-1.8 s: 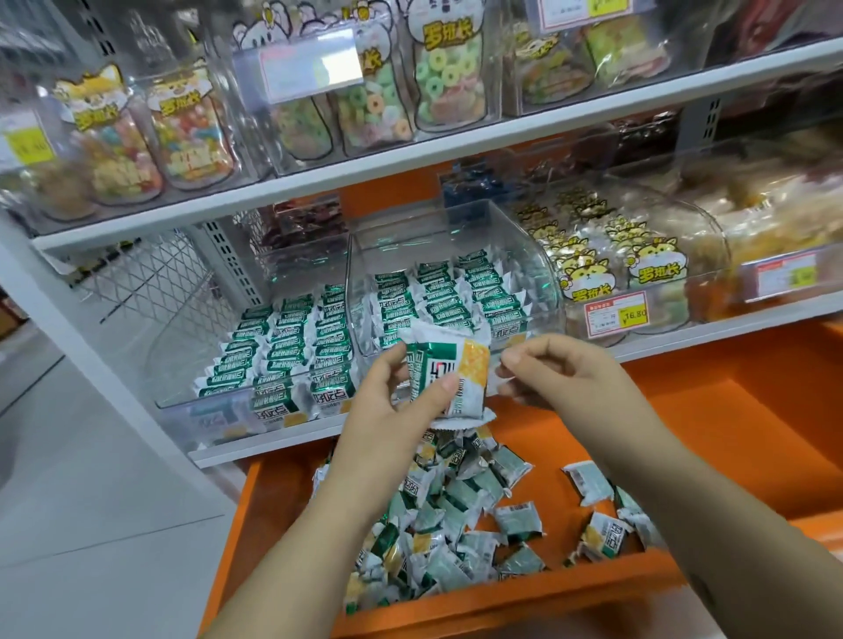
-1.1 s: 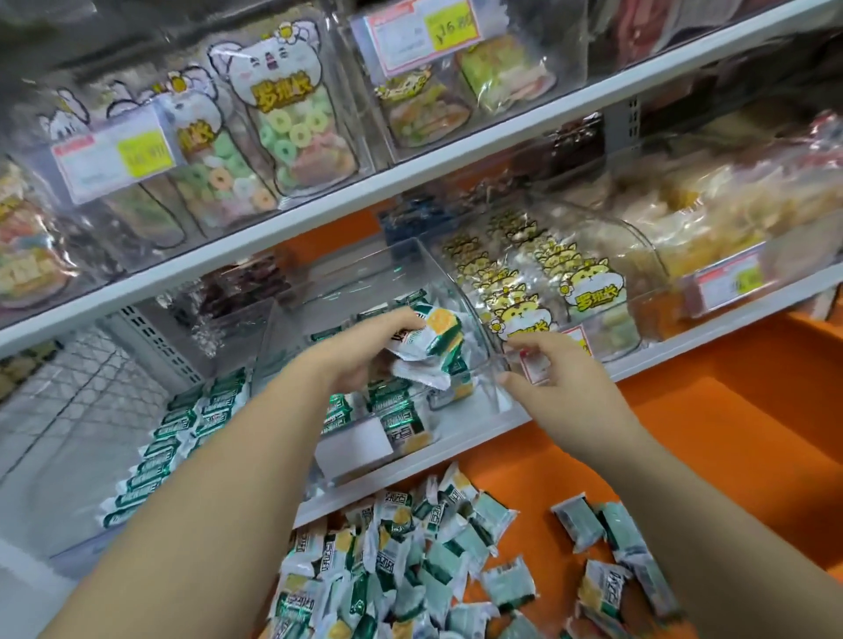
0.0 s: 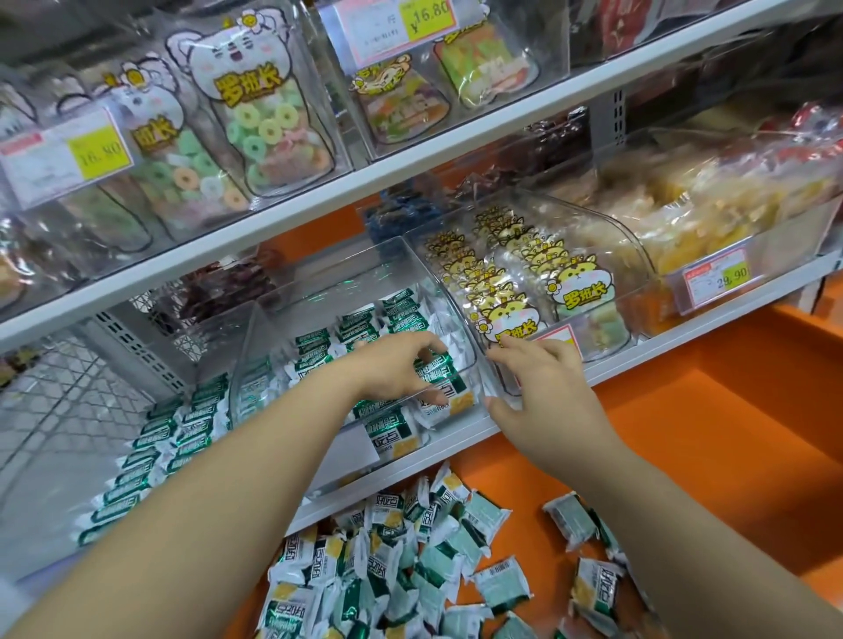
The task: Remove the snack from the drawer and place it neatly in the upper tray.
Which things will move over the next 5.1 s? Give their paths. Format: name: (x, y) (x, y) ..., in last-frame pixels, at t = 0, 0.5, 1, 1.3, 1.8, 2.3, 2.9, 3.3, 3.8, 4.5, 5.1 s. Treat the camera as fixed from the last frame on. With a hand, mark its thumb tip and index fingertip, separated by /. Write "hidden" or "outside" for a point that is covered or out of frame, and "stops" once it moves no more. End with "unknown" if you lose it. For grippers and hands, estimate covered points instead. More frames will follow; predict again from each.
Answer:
green and white snack packets: hidden hidden hidden hidden hidden outside (325, 631) outside (292, 586) (269, 592) (273, 600)
left hand: (451, 400)/(446, 348) (447, 394)/(452, 364) (429, 358)/(431, 343) (308, 514)/(325, 501) outside/(272, 620) outside/(274, 625) (253, 619)/(267, 591) (254, 570)/(291, 569) (256, 579)/(245, 523) (228, 575)/(276, 547) (270, 600)/(272, 537)
right hand: (481, 383)/(483, 333) (478, 388)/(474, 340) (471, 389)/(463, 349) (400, 509)/(384, 493) outside/(406, 607) outside/(409, 623) outside/(316, 611) outside (361, 600)/(294, 593) (319, 601)/(269, 578) (289, 612)/(274, 536)

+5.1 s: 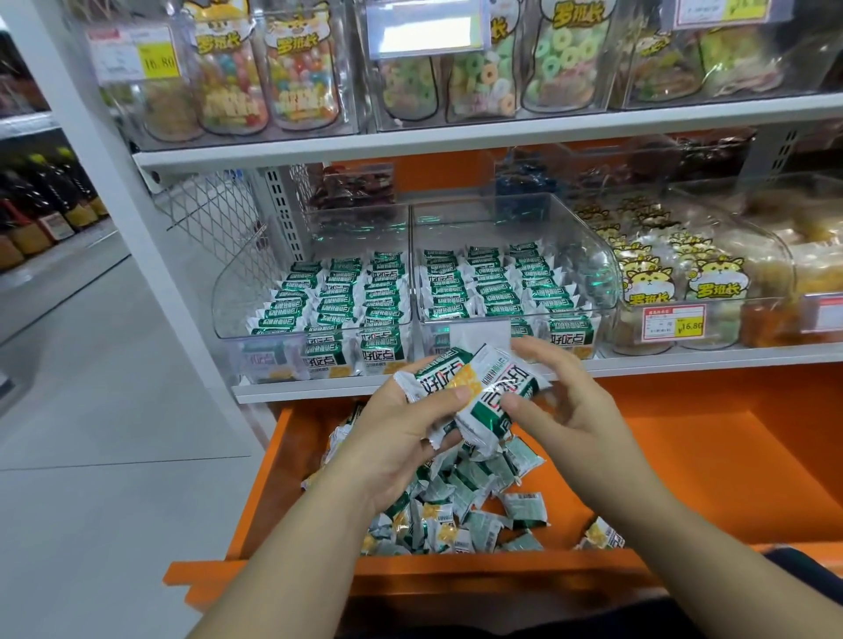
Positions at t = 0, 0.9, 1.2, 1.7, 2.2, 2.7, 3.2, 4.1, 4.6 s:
green and white snack packets: (474, 391) (496, 403) (487, 399) (497, 384) (465, 244) (444, 237) (442, 235) (439, 242) (437, 244)
left hand: (470, 391)/(461, 360) (465, 382)/(480, 373) (496, 403)/(480, 370) (488, 395)/(486, 356) (390, 233)/(395, 225) (420, 226)/(420, 221) stops
right hand: (498, 396)/(500, 345) (508, 403)/(497, 367) (498, 408)/(489, 369) (504, 412)/(509, 348) (457, 252)/(481, 215) (442, 248)/(452, 215) (439, 244)/(448, 207) (439, 236)/(428, 225) (433, 237)/(426, 218)

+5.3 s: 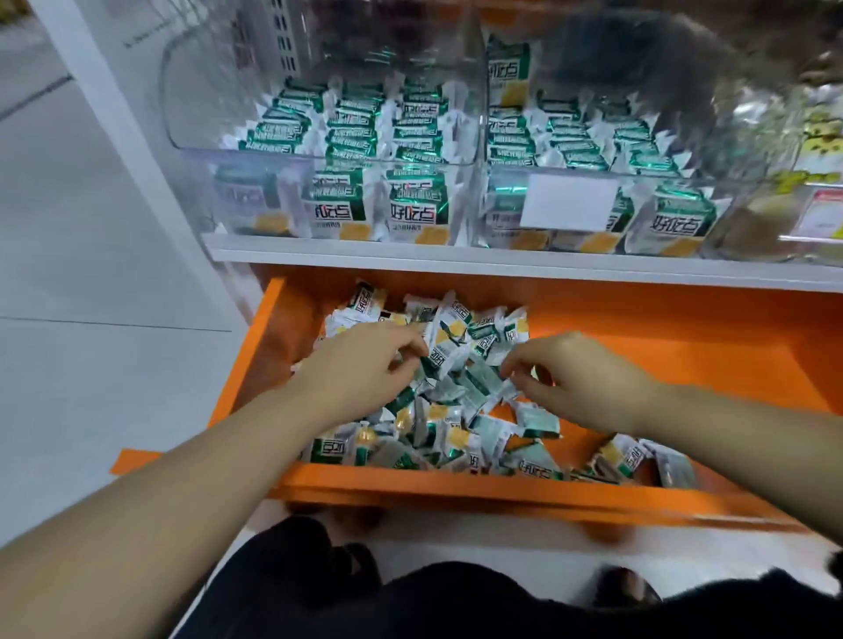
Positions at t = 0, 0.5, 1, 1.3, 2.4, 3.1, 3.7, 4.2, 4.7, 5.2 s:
green and white snack packets: hidden (425, 424) (423, 397) (391, 392) (422, 385) (549, 289) (541, 266) (577, 80) (514, 117) (507, 117)
left hand: (420, 351)/(433, 346) (401, 363)/(413, 356) (415, 366)/(408, 348) (399, 362)/(391, 356) (399, 354)/(387, 336) (575, 235)/(570, 254) (613, 256)/(580, 163) (463, 74)/(458, 43) (485, 119)/(482, 86) (480, 124)/(480, 89)
right hand: (509, 369)/(494, 373) (463, 445)/(428, 407) (426, 383)/(437, 370) (427, 337)/(430, 339) (469, 380)/(460, 343) (633, 293)/(638, 253) (637, 256)/(633, 147) (576, 73)/outside (511, 107)/(523, 53) (504, 95)/(497, 48)

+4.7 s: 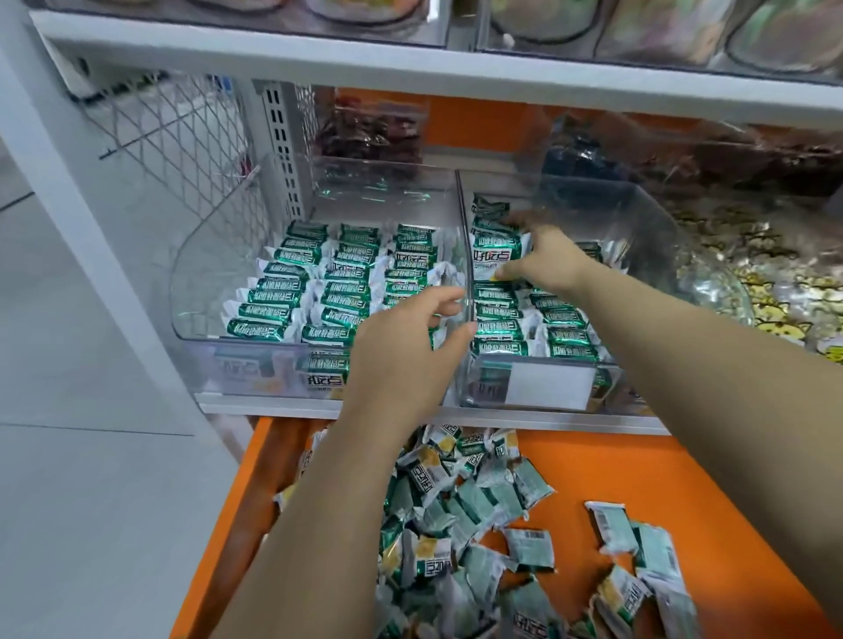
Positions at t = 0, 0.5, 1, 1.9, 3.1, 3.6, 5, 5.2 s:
green and white snack packets: hidden hidden hidden hidden (411, 488) (426, 494) (407, 506) (404, 502)
left hand: (471, 318)/(467, 283) (466, 320)/(466, 285) (468, 324)/(465, 282) (450, 323)/(459, 282) (352, 538)/(353, 500) (349, 504)/(348, 458) (413, 492)/(389, 477) (412, 471)/(401, 473)
right hand: (495, 267)/(504, 219) (488, 255)/(481, 213) (497, 244)/(481, 211) (483, 259)/(476, 217) (443, 518)/(417, 462) (440, 512)/(430, 464) (413, 501)/(414, 474) (414, 500)/(416, 471)

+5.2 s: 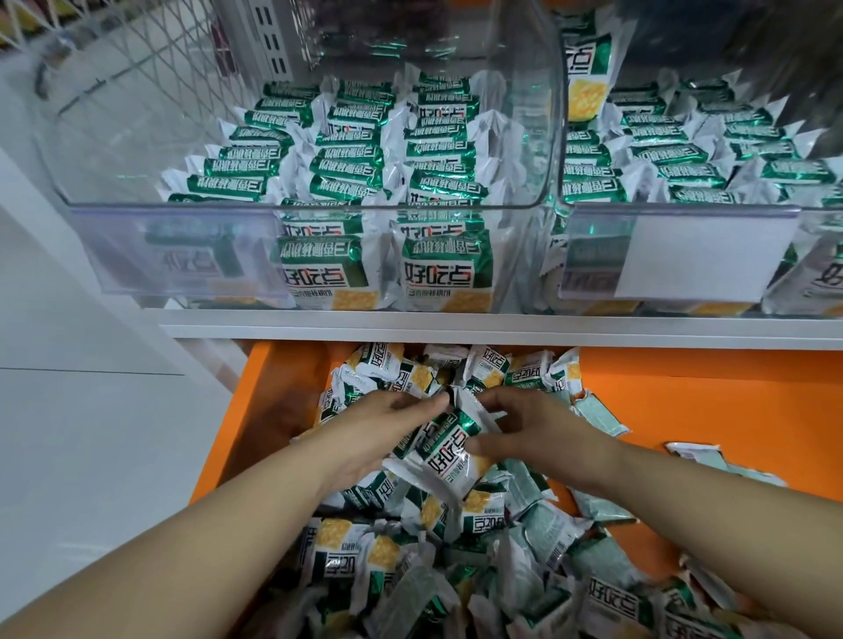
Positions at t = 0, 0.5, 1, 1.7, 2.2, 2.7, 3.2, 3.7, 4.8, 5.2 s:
green and white snack packets: (445, 448) (436, 438) (432, 436) (489, 439) (663, 414) (842, 454) (779, 427) (695, 429) (612, 102) (577, 134)
left hand: (455, 409)/(439, 412) (451, 442)/(412, 384) (446, 444)/(407, 383) (482, 440)/(429, 360) (661, 501)/(581, 291) unknown
right hand: (459, 445)/(459, 409) (512, 413)/(527, 400) (563, 455)/(535, 399) (556, 446)/(570, 439) unknown

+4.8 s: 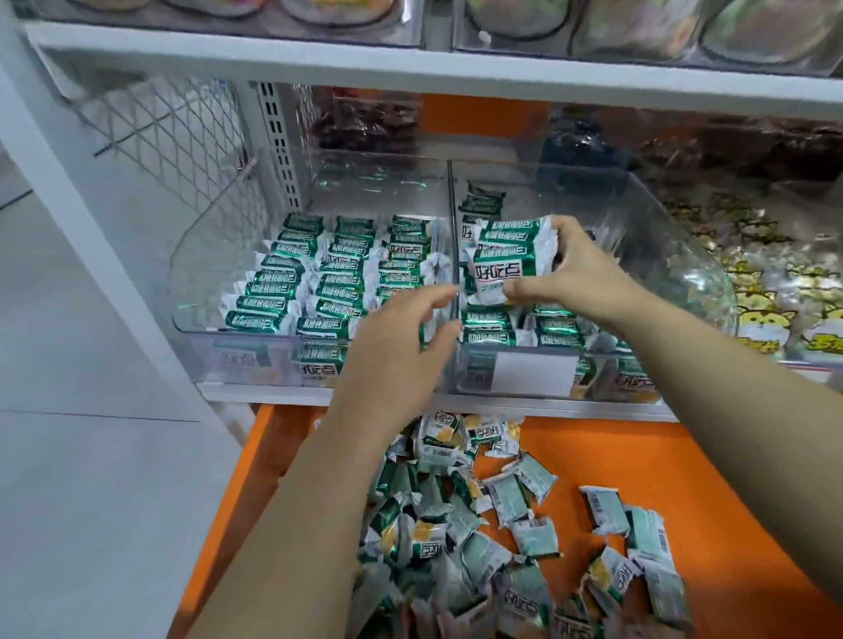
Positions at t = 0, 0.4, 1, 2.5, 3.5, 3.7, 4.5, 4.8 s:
green and white snack packets: (507, 261) (494, 266) (484, 273) (495, 269) stops
green and white snack packets: hidden hidden hidden (464, 493) (463, 506) (465, 499) (441, 479) (448, 487)
left hand: (455, 317)/(460, 277) (461, 314)/(465, 264) (457, 317)/(465, 259) (383, 499)/(389, 478) (390, 522)/(387, 505) (377, 490)/(379, 490) (426, 478)/(420, 459) (429, 485)/(442, 454)
right hand: (496, 290)/(527, 230) (484, 288)/(517, 210) (485, 268)/(475, 225) (470, 515)/(458, 461) (457, 536)/(464, 470) (463, 526)/(463, 463) (458, 462)/(463, 447) (454, 491)/(465, 476)

